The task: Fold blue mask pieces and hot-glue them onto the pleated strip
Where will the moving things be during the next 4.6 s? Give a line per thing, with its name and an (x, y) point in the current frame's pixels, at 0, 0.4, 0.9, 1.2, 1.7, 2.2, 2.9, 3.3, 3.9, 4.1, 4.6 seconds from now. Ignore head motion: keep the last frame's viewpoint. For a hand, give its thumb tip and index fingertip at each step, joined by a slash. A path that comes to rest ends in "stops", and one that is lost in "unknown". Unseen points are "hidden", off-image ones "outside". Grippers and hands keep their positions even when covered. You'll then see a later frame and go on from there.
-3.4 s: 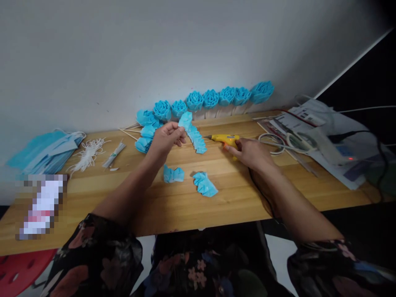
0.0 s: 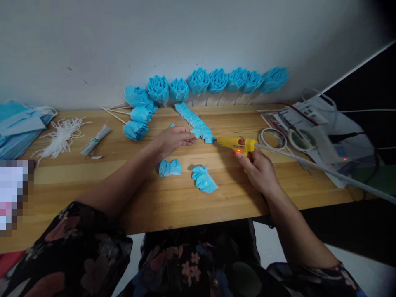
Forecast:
yellow hot glue gun: (241, 146) (246, 146) (255, 150) (260, 164) stops
small folded blue mask piece: (196, 132) (195, 132) (200, 136) (207, 143) (221, 140) (227, 158) (214, 149) (214, 143) stops
left hand: (198, 135)/(192, 137) (197, 135)/(192, 137) (200, 141)/(195, 141) (201, 149)/(200, 149) (198, 139)/(202, 140) (201, 135)/(205, 136) (196, 142)/(203, 144) unknown
right hand: (236, 151)/(232, 144) (243, 150)/(239, 149) (264, 151)/(261, 158) (242, 145)/(234, 144) (227, 137)/(224, 138) (232, 152)/(230, 156) (222, 144)/(219, 147) (222, 137)/(220, 141) (220, 137)/(217, 141) (220, 137)/(217, 141) (223, 134)/(215, 138)

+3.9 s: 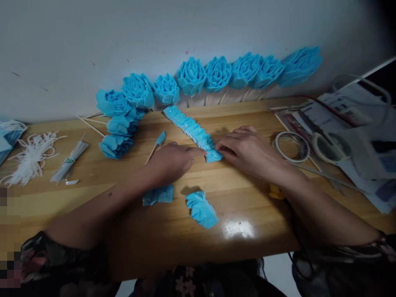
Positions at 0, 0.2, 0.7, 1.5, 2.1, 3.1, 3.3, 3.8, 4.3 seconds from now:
yellow hot glue gun: (275, 191) (275, 191) (275, 191) (275, 191) (269, 166) (276, 162) stops
right hand: (221, 149)/(218, 153) (221, 149)/(218, 153) (225, 146)/(215, 150) (290, 152)/(272, 146) (265, 188)/(260, 168) (254, 196)/(238, 199) (250, 170)/(228, 166) (225, 154)/(211, 155) (226, 154)/(211, 156)

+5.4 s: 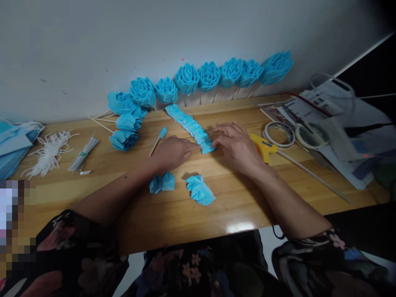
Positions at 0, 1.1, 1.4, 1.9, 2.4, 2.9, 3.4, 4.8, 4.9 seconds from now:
left hand: (190, 150)/(200, 148) (191, 148)/(199, 148) (190, 144)/(198, 144) (193, 146)/(203, 146) (201, 148)/(207, 151) (202, 145)/(208, 146) (184, 145)/(184, 147) (185, 156)/(190, 155) (185, 157)/(191, 156)
right hand: (221, 142)/(212, 148) (219, 144)/(209, 148) (223, 141)/(211, 144) (219, 144)/(209, 150) (218, 146)/(208, 153) (218, 145)/(208, 151) (229, 137)/(215, 136) (213, 142)/(210, 145) (214, 142)/(210, 146)

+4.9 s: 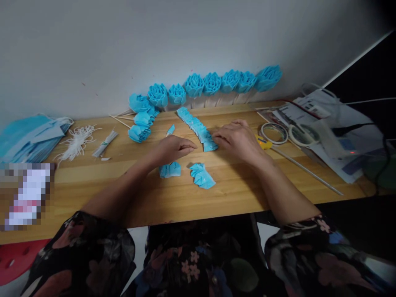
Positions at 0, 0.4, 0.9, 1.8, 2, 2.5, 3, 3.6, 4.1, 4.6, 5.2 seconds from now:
wooden skewer with blue tip: (169, 134) (169, 134) (169, 134) (169, 134) (169, 134) (169, 134) (169, 134) (169, 134) (169, 134) (158, 150) (163, 141)
left hand: (190, 148)/(196, 149) (204, 144)/(206, 147) (203, 145)/(205, 146) (204, 146)/(202, 149) (204, 145)/(201, 148) (202, 144)/(203, 143) (203, 143)/(203, 145) (203, 137)/(203, 141) (166, 126)/(168, 130) (164, 141)/(168, 134) (160, 142)/(169, 136)
right hand: (216, 137)/(213, 140) (218, 140)/(215, 145) (216, 143)/(214, 147) (214, 142)/(211, 146) (214, 143)/(210, 147) (220, 140)/(211, 142) (220, 140)/(209, 144) (216, 136)/(209, 134) (223, 126)/(220, 129) unknown

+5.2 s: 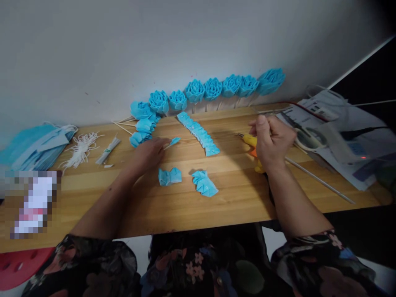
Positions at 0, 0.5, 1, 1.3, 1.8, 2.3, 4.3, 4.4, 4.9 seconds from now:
long blue pleated strip: (199, 133) (199, 133) (199, 133) (199, 133) (200, 130) (195, 126) (191, 128) stops
small folded blue mask piece: (212, 152) (212, 152) (212, 152) (212, 152) (214, 150) (203, 145) stops
wooden skewer with blue tip: (165, 148) (164, 160) (164, 160) (164, 160) (164, 160) (164, 160) (174, 152) (174, 153) (174, 158)
left hand: (162, 148)/(170, 142) (167, 133)/(171, 130) (176, 118)/(177, 124) (175, 119)/(177, 123) (175, 103)/(178, 107) (175, 104)/(180, 101) (172, 152)/(172, 153) (173, 151)/(173, 152) (176, 153)/(174, 156)
right hand: (260, 118)/(248, 131) (247, 123)/(238, 135) (241, 125)/(236, 138) (239, 125)/(237, 139) (236, 126)/(234, 138) (235, 126)/(233, 138) (215, 144)/(222, 153) (208, 153)/(213, 159) (199, 179)/(198, 178)

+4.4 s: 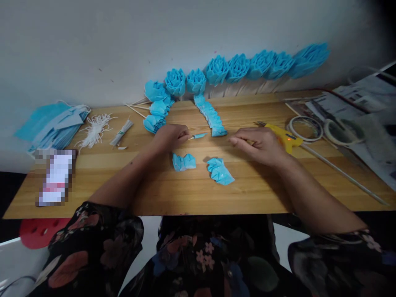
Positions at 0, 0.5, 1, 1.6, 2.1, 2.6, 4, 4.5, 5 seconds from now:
stack of folded blue mask pieces: (220, 172) (222, 172) (221, 138) (217, 142) (218, 143) (216, 141) (212, 142) (213, 161) (211, 164)
small folded blue mask piece: hidden hidden hidden hidden hidden (233, 131) (251, 122) (241, 125) (228, 139)
wooden skewer with blue tip: (191, 138) (190, 143) (163, 145) stops
left hand: (187, 137)/(186, 138) (189, 140)/(187, 143) (212, 131)/(214, 122) (214, 140)/(220, 126) (223, 132)/(217, 137) (210, 129)/(209, 134) (212, 140)/(214, 131) (215, 158)/(211, 157) (212, 158)/(215, 158)
right hand: (228, 140)/(231, 147) (215, 167)/(213, 166) (224, 129)/(227, 133) (225, 132)/(221, 131) (228, 132)/(224, 133) (234, 133)/(231, 133) (253, 116)/(249, 119) (244, 119)/(234, 113) (230, 135)/(219, 141)

